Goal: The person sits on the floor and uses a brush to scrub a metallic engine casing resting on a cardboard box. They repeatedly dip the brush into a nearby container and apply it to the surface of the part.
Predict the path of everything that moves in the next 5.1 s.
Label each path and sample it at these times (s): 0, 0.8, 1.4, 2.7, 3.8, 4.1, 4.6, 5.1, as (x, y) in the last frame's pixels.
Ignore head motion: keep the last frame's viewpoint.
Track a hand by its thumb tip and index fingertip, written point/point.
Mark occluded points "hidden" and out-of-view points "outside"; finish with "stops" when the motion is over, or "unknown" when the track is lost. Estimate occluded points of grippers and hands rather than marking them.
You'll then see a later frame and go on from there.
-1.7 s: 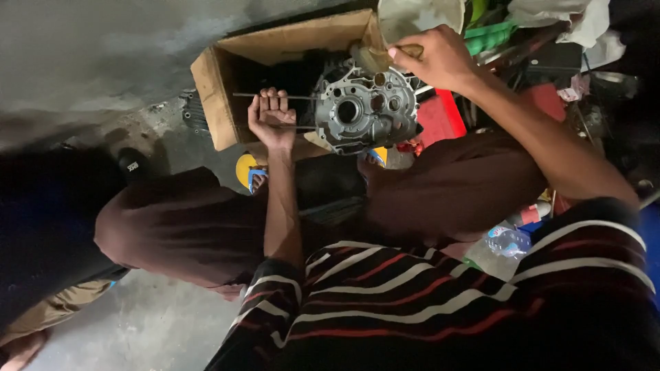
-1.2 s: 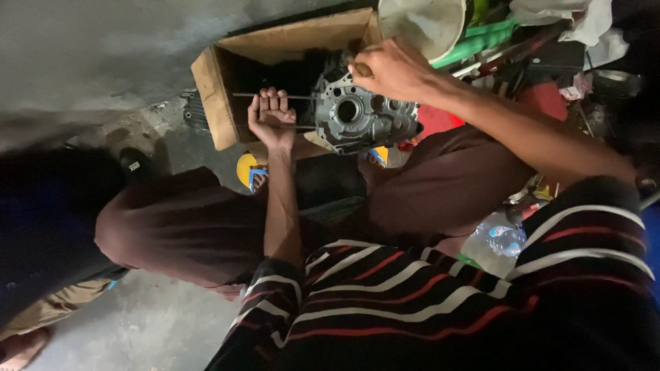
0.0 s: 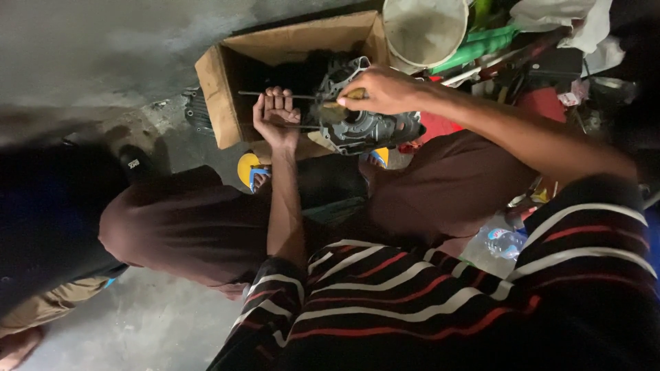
wooden-handled paintbrush: (340, 106) (363, 64) (353, 90) (356, 110) (402, 28) (380, 63) (357, 124) (392, 54)
right hand: (344, 105)/(342, 103) (371, 55)/(370, 57) (360, 100)/(350, 92) (362, 113)/(375, 113) (409, 33)/(407, 20) (384, 82)/(369, 65) (366, 130)/(371, 128) (404, 48)/(404, 51)

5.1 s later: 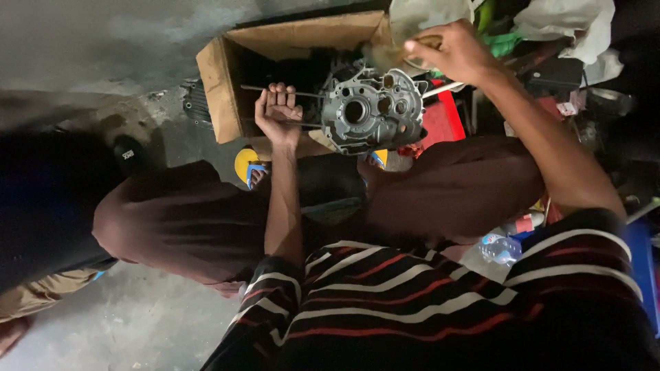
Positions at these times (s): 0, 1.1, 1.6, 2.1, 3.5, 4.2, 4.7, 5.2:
wooden-handled paintbrush: (397, 52) (376, 113) (429, 42) (375, 88) (411, 48) (360, 137) (390, 80) (435, 35)
right hand: (409, 46)/(409, 49) (373, 120)/(375, 120) (416, 44)/(424, 56) (382, 93)/(377, 74) (406, 55)/(423, 58) (368, 141)/(374, 138) (403, 69)/(402, 69) (413, 42)/(417, 33)

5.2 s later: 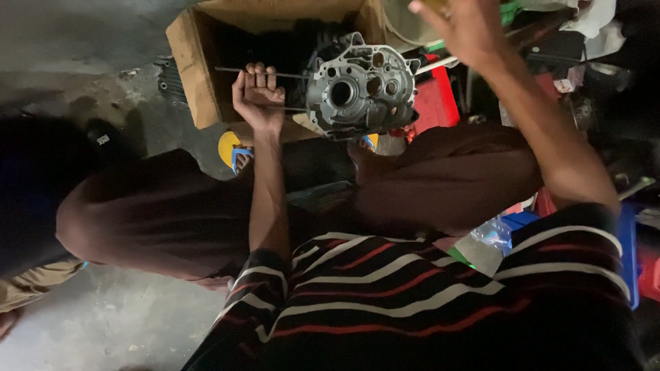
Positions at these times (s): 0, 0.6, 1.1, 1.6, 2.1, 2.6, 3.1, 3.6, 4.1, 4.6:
wooden-handled paintbrush: (433, 5) (364, 93) (388, 54) outside (359, 100) (383, 49) (390, 25) (338, 79) (448, 10) (342, 67)
right hand: (409, 13)/(414, 2) (364, 102)/(368, 94) (400, 44)/(404, 46) (437, 5)/(457, 4) (364, 114)/(379, 112) (391, 15)/(396, 34) (395, 20)/(391, 13) (348, 69)/(346, 70) (444, 1)/(449, 9) (358, 65)/(351, 55)

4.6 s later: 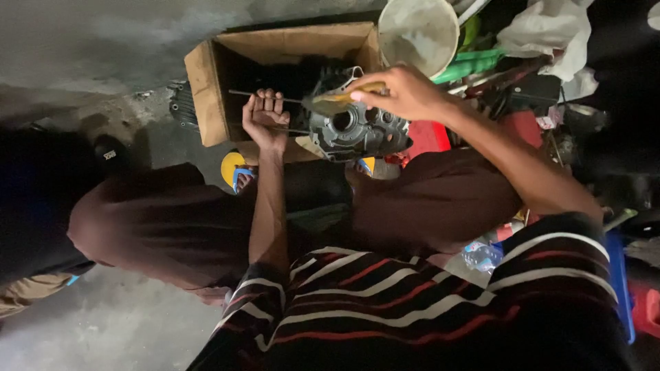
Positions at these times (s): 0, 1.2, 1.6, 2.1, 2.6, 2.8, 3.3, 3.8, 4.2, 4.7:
wooden-handled paintbrush: (343, 99) (396, 87) (410, 73) (409, 74) (477, 106) (468, 101) (414, 76) (430, 103) (445, 94) (436, 87)
right hand: (359, 97)/(352, 89) (395, 85)/(402, 82) (413, 71)/(412, 69) (437, 51)/(430, 62) (474, 103)/(486, 113) (460, 97)/(480, 110) (438, 64)/(434, 64) (455, 95)/(455, 108) (469, 83)/(468, 89) (454, 95)/(449, 84)

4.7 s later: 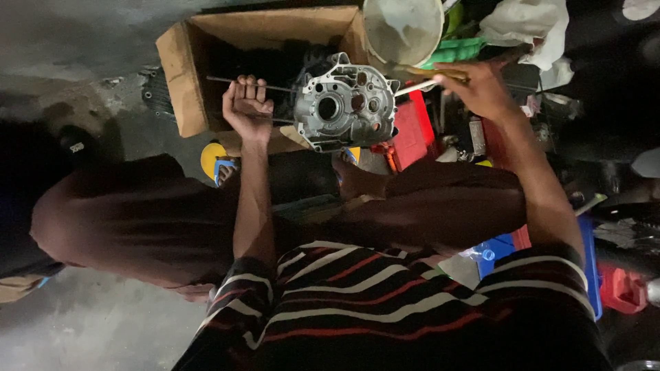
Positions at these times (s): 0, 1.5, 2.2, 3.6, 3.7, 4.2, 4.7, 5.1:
wooden-handled paintbrush: (423, 72) (419, 115) (426, 136) (424, 130) (414, 127) (418, 78) (417, 111) (425, 142)
right hand: (441, 80)/(435, 69) (429, 124)/(442, 133) (430, 139)/(449, 144) (428, 131)/(442, 137) (424, 135)/(442, 138) (427, 89)/(447, 109) (423, 116)/(448, 131) (428, 142)/(450, 148)

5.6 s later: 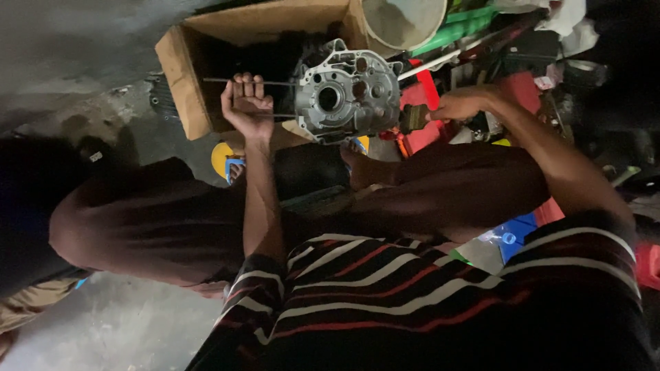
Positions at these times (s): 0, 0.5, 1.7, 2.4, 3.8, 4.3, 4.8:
wooden-handled paintbrush: (423, 116) (423, 115) (424, 113) (401, 108) (457, 91) (420, 108) (405, 104)
right hand: (422, 117)/(449, 123) (431, 120)/(450, 127) (430, 118)/(457, 125) (411, 118)/(442, 121) (441, 104)/(474, 113) (425, 110)/(458, 120) (420, 107)/(440, 117)

